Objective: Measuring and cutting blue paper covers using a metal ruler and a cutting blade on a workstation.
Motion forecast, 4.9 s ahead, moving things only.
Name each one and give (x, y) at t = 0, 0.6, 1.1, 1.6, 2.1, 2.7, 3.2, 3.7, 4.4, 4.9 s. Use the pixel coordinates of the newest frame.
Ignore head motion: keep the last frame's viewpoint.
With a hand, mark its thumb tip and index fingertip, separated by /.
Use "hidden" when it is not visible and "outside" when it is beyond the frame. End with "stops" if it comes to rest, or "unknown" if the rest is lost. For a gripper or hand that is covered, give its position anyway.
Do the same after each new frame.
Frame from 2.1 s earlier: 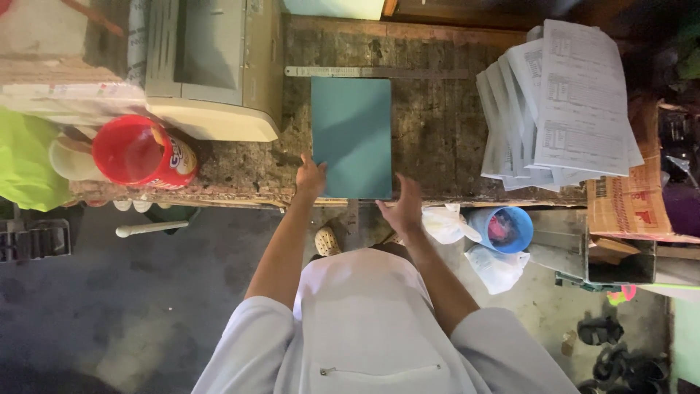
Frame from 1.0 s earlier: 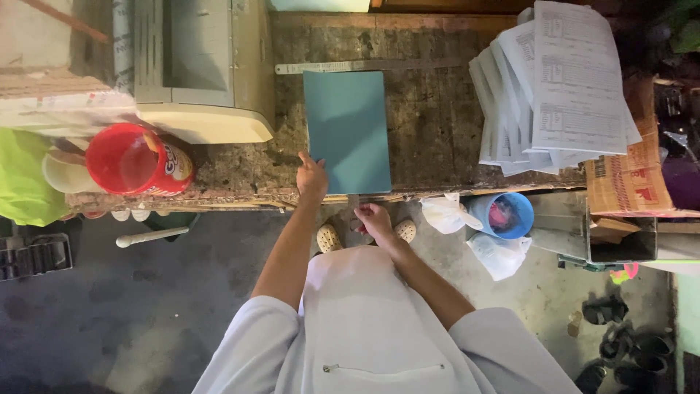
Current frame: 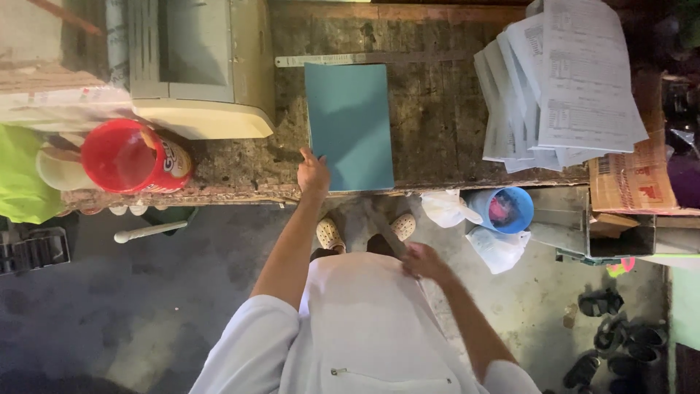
short metal ruler: (386, 232) (355, 221) (356, 220) (352, 209) (353, 200) (353, 207) stops
left hand: (323, 158)/(311, 154) (325, 159)/(304, 153) (323, 158)/(309, 155) (322, 159)/(308, 156) (322, 157)/(307, 153) (324, 157)/(303, 151) (320, 164)/(306, 157) (318, 171)/(305, 161) (317, 195)/(313, 166) (314, 112)/(297, 95)
right hand: (401, 259)/(403, 260) (374, 240)/(374, 245) (366, 236)/(368, 236) (353, 220)/(351, 224) (353, 201)/(350, 203) (398, 176)/(401, 162) (395, 169)/(399, 161) (395, 169)/(399, 165) (383, 191)/(397, 170) (391, 97)/(398, 94)

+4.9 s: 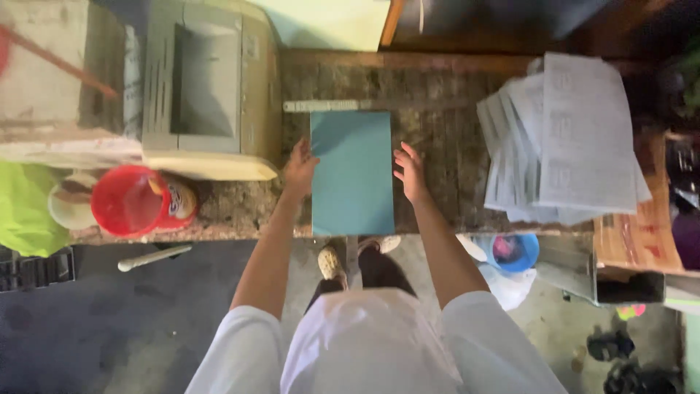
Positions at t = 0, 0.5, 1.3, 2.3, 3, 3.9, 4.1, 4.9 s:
left hand: (319, 158)/(303, 141) (323, 132)/(305, 119) (325, 127)/(306, 115) (312, 224)/(305, 212) (324, 232)/(317, 213) (338, 238)/(331, 217) (341, 221)/(340, 197) (366, 130)/(357, 108)
right hand: (394, 149)/(402, 144) (391, 115)/(396, 113) (395, 114)/(396, 113) (399, 220)/(403, 209) (381, 234)/(398, 207) (378, 237)/(386, 216) (392, 220)/(399, 207) (406, 211)/(400, 218)

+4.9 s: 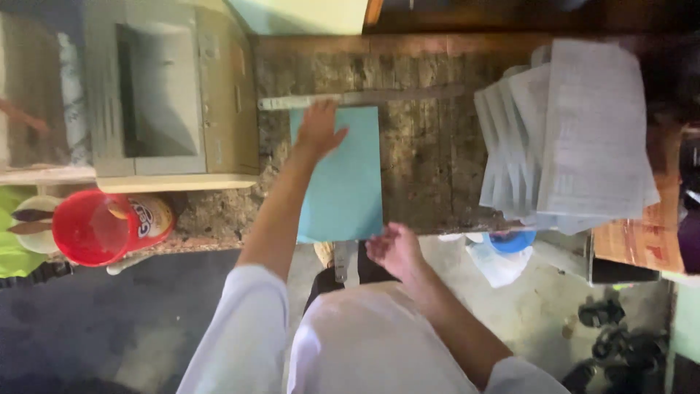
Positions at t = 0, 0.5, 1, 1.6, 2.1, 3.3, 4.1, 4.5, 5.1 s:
left hand: (346, 129)/(336, 104) (360, 100)/(346, 95) (359, 108)/(345, 93) (365, 112)/(349, 95) (372, 111)/(357, 98) (297, 125)/(283, 118) (298, 108)/(282, 104) (282, 130)/(274, 124) (290, 225)/(284, 208)
right hand: (390, 223)/(383, 231) (367, 226)/(350, 243) (382, 230)/(367, 236) (387, 232)/(373, 232) (390, 230)/(375, 234) (362, 125)/(381, 114) (373, 97)/(382, 98) (389, 112)/(392, 110) (387, 217)/(390, 196)

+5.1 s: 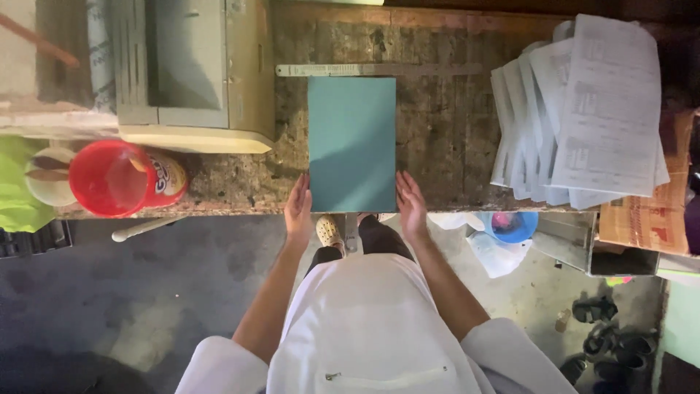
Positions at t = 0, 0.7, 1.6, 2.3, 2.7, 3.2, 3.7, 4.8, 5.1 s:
left hand: (308, 194)/(301, 178) (303, 213)/(303, 201) (338, 215)/(348, 183) (372, 80)/(369, 72) (372, 81)/(367, 76) (370, 84)/(366, 75) (387, 83)/(376, 75) (343, 215)/(345, 199) (341, 213)/(345, 196)
right hand: (403, 190)/(405, 171) (400, 202)/(403, 185) (376, 216)/(384, 187) (404, 209)/(385, 210) (411, 200)/(387, 206) (411, 201)/(386, 212) (413, 199)/(385, 212) (362, 215)/(361, 202) (363, 218)/(362, 200)

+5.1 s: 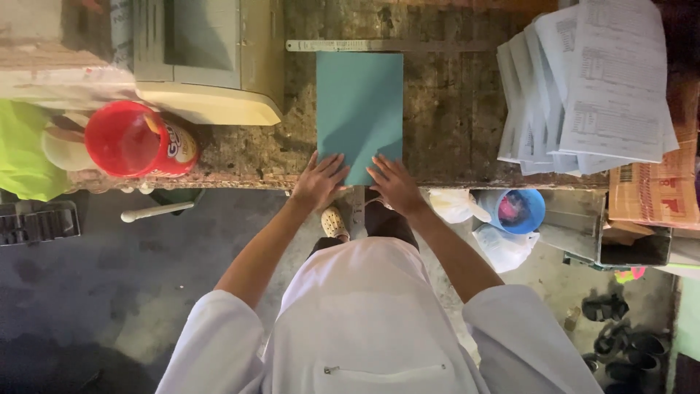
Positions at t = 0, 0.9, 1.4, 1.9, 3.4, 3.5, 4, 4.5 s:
bundle of printed forms with blue cover: (616, 77) (616, 77) (616, 77) (616, 77) (616, 77) (616, 77) (627, 71) outside
left hand: (344, 184)/(349, 166) (319, 182)/(347, 172) (341, 174)/(363, 160) (354, 171)/(351, 130) (595, 119)/(565, 110) (616, 110)/(587, 107) (639, 94)/(624, 86) outside
right hand: (367, 188)/(366, 168) (388, 186)/(373, 171) (379, 184)/(368, 166) (375, 166)/(380, 140) (602, 161)/(642, 123) (606, 154)/(642, 120) (638, 136)/(641, 126) outside

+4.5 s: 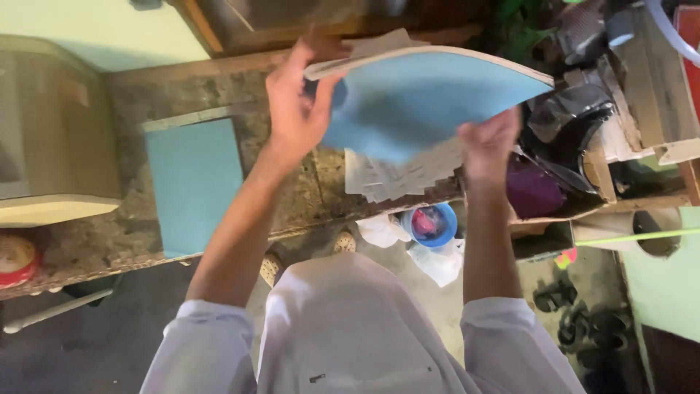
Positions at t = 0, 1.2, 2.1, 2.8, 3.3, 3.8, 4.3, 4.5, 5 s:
bundle of printed forms with blue cover: (421, 101) (301, 179) (304, 267) (181, 176) (288, 186) (297, 186) stops
left hand: (340, 63)/(342, 58) (265, 179)/(256, 174) (238, 273)/(237, 290) (137, 237)/(127, 221) (246, 226)/(241, 211) (275, 222)/(260, 198) (178, 255)/(221, 224) (174, 255)/(223, 232) (175, 258)/(226, 238)
right hand: (461, 124)/(496, 84) (320, 183)/(335, 175) (309, 208)/(312, 198) (218, 168)/(228, 163) (319, 173)/(333, 166) (323, 172)/(335, 167) (266, 231)/(275, 225) (257, 251)/(264, 246) (209, 268)/(229, 267)

